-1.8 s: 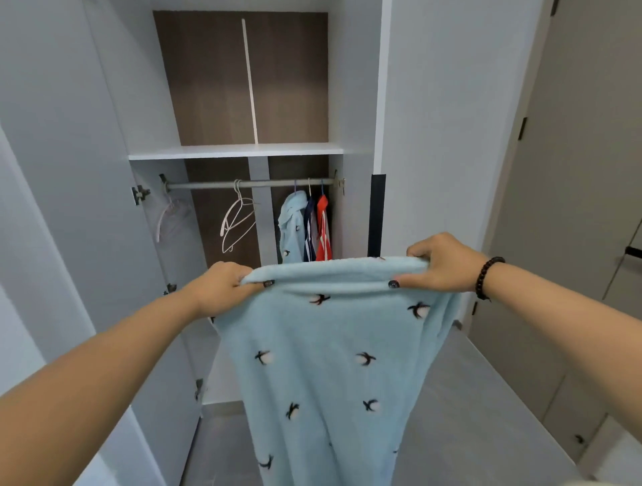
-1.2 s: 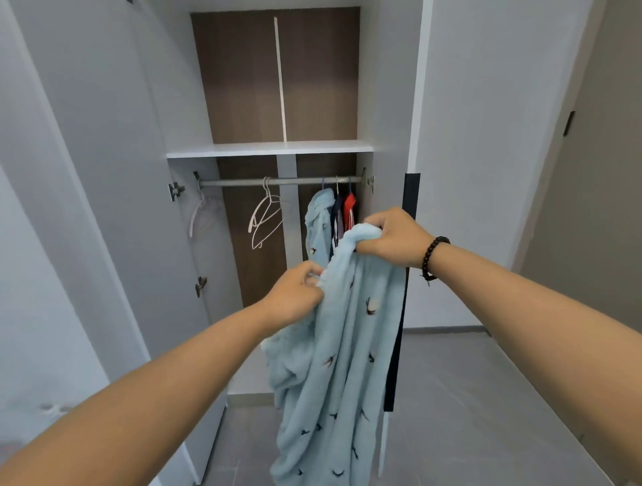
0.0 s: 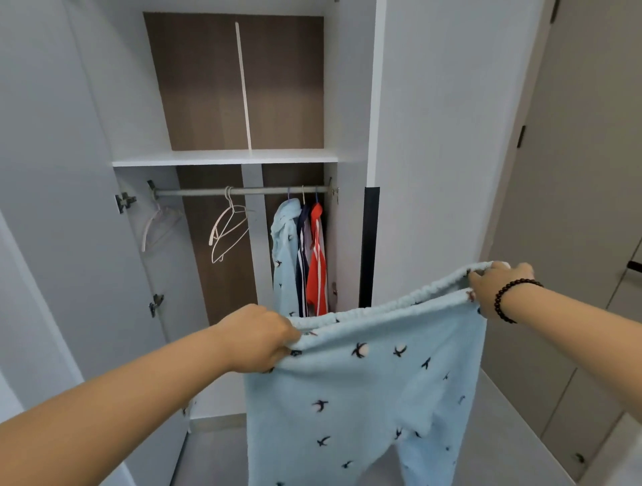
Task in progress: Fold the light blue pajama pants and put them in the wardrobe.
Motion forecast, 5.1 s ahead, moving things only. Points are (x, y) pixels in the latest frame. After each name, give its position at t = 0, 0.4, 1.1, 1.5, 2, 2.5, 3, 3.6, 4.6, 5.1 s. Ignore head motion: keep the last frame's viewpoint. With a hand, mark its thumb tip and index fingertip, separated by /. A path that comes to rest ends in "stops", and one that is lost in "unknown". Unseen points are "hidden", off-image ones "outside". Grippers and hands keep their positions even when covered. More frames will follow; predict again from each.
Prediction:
light blue pajama pants: (363, 386) (366, 355) (334, 369) (334, 360) (332, 356) (331, 350) (330, 368) (300, 393) (275, 368) (291, 373)
left hand: (282, 345)/(277, 347) (289, 318)/(266, 299) (261, 305)/(237, 304) (251, 296)/(199, 301) (242, 269)/(224, 275) (224, 273)/(215, 285) (244, 313)/(246, 307) (254, 302)/(248, 303) (254, 284)/(252, 248) (226, 295)/(231, 259)
right hand: (481, 303)/(475, 277) (453, 264)/(497, 232) (440, 260)/(461, 262) (447, 244)/(466, 244) (447, 255)/(444, 259) (434, 249)/(449, 258) (405, 254)/(403, 241) (359, 289)/(351, 283) (288, 294)/(290, 279) (285, 283)/(323, 257)

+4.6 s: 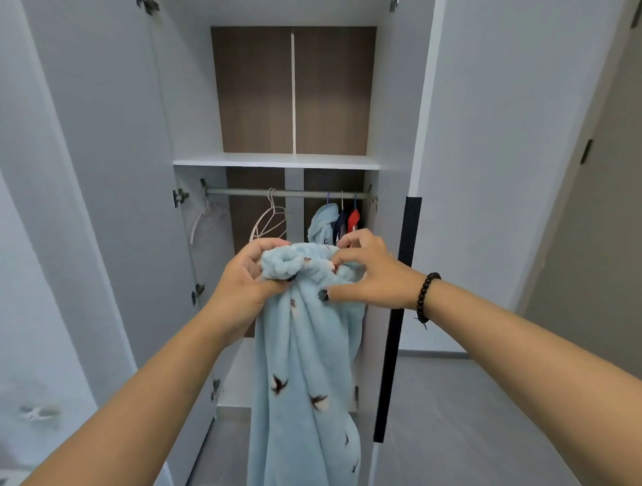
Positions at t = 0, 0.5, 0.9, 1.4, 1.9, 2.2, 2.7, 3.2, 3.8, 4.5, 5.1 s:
light blue pajama pants: (306, 366) (320, 373) (308, 373) (280, 364) (207, 397) (173, 409) (153, 385) outside outside outside outside
left hand: (293, 282)/(294, 248) (264, 290)/(273, 257) (239, 302)/(265, 291) (251, 291)/(265, 263) (217, 314)/(223, 300) (178, 352)/(141, 324) (101, 442)/(114, 403) outside outside outside outside
right hand: (324, 296)/(327, 281) (322, 285)/(361, 263) (327, 290)/(346, 267) (316, 247)/(342, 241) (226, 290)/(225, 295) (200, 297)/(199, 292) (169, 310)/(180, 303) (143, 372)/(133, 369) outside outside outside

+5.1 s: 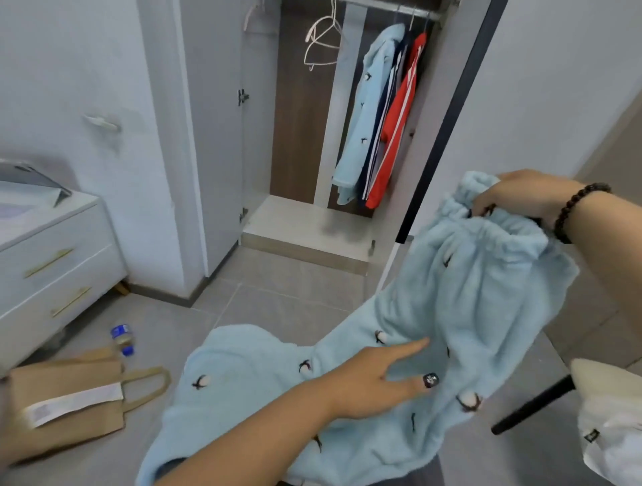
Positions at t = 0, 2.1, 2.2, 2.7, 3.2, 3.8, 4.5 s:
light blue pajama pants: (391, 341) (249, 386) (248, 389) (193, 377) (302, 361) (378, 395) (357, 404)
left hand: (435, 377)/(431, 332) (195, 411)/(204, 414) (187, 414)/(194, 423) (76, 338)/(95, 344) (278, 279)/(275, 270) (382, 359)/(382, 326) (366, 410)/(357, 337)
right hand: (473, 216)/(474, 214) (189, 340)/(183, 311) (189, 339)/(183, 312) (216, 332)/(209, 298) (349, 318)/(354, 313) (384, 331)/(376, 321) (341, 336)/(342, 335)

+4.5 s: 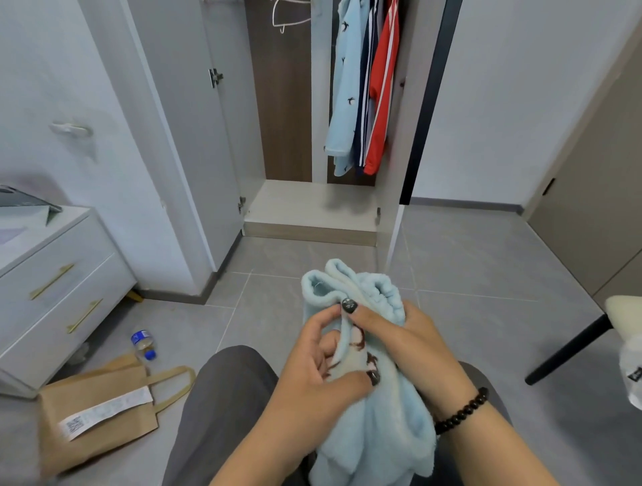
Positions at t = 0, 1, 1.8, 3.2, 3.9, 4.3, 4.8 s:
light blue pajama pants: (369, 381) (272, 158) (348, 413) (299, 388) (332, 408) (339, 409) (343, 414)
left hand: (379, 387)/(361, 307) (233, 221)/(230, 175) (371, 394)/(375, 360) (198, 324)/(211, 320) (219, 370)/(227, 381) (222, 409)/(218, 422) (371, 389)/(350, 339)
right hand: (341, 309)/(344, 308) (300, 80)/(301, 74) (442, 337)/(455, 315) (142, 485)/outside (237, 363)/(234, 333) (305, 347)/(319, 317) (404, 347)/(429, 320)

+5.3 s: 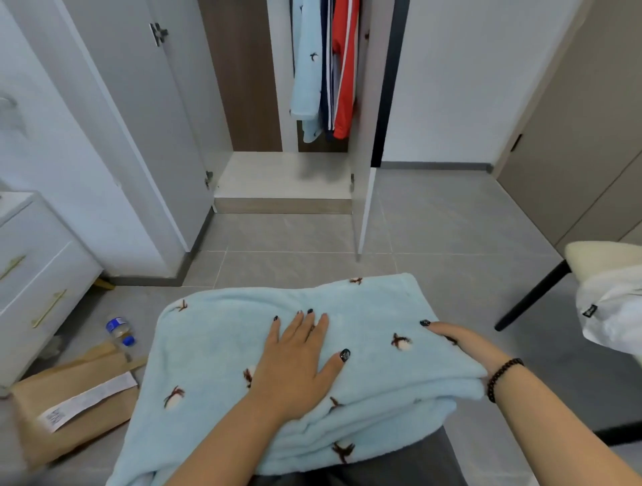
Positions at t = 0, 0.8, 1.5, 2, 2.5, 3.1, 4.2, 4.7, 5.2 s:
light blue pajama pants: (306, 376) (213, 373) (204, 372) (155, 381) (192, 363) (202, 376) (199, 383) (188, 389) (245, 324)
left hand: (341, 350)/(323, 308) (208, 350)/(231, 347) (142, 384)/(165, 393) (35, 366)/(119, 364) (128, 381)/(148, 380) (155, 350)/(160, 341) (207, 258)/(183, 248) (129, 365)/(115, 378) (177, 319)/(171, 324)
right hand: (419, 328)/(410, 341) (150, 287)/(163, 246) (114, 284)/(144, 248) (86, 400)/(47, 345) (126, 407)/(105, 399) (227, 324)/(267, 285) (233, 369)/(254, 359) (223, 366)/(234, 345) (267, 298)/(268, 280)

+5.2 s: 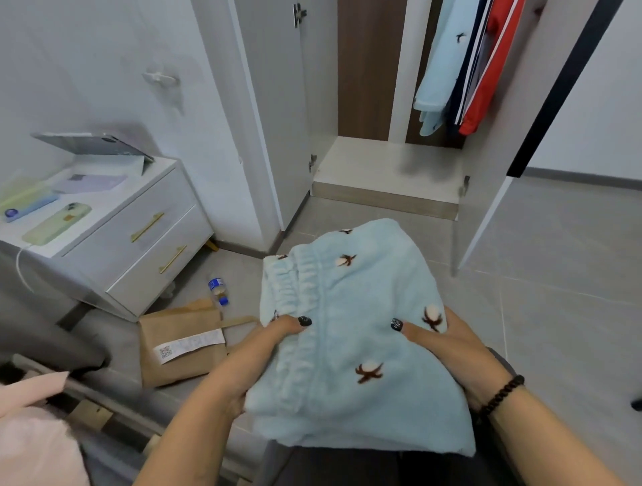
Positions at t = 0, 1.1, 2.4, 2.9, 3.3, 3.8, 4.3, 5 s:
light blue pajama pants: (356, 341) outside outside outside outside outside outside outside
left hand: (289, 313)/(279, 314) outside outside outside outside outside outside outside
right hand: (395, 328)/(391, 301) outside outside outside outside outside outside outside

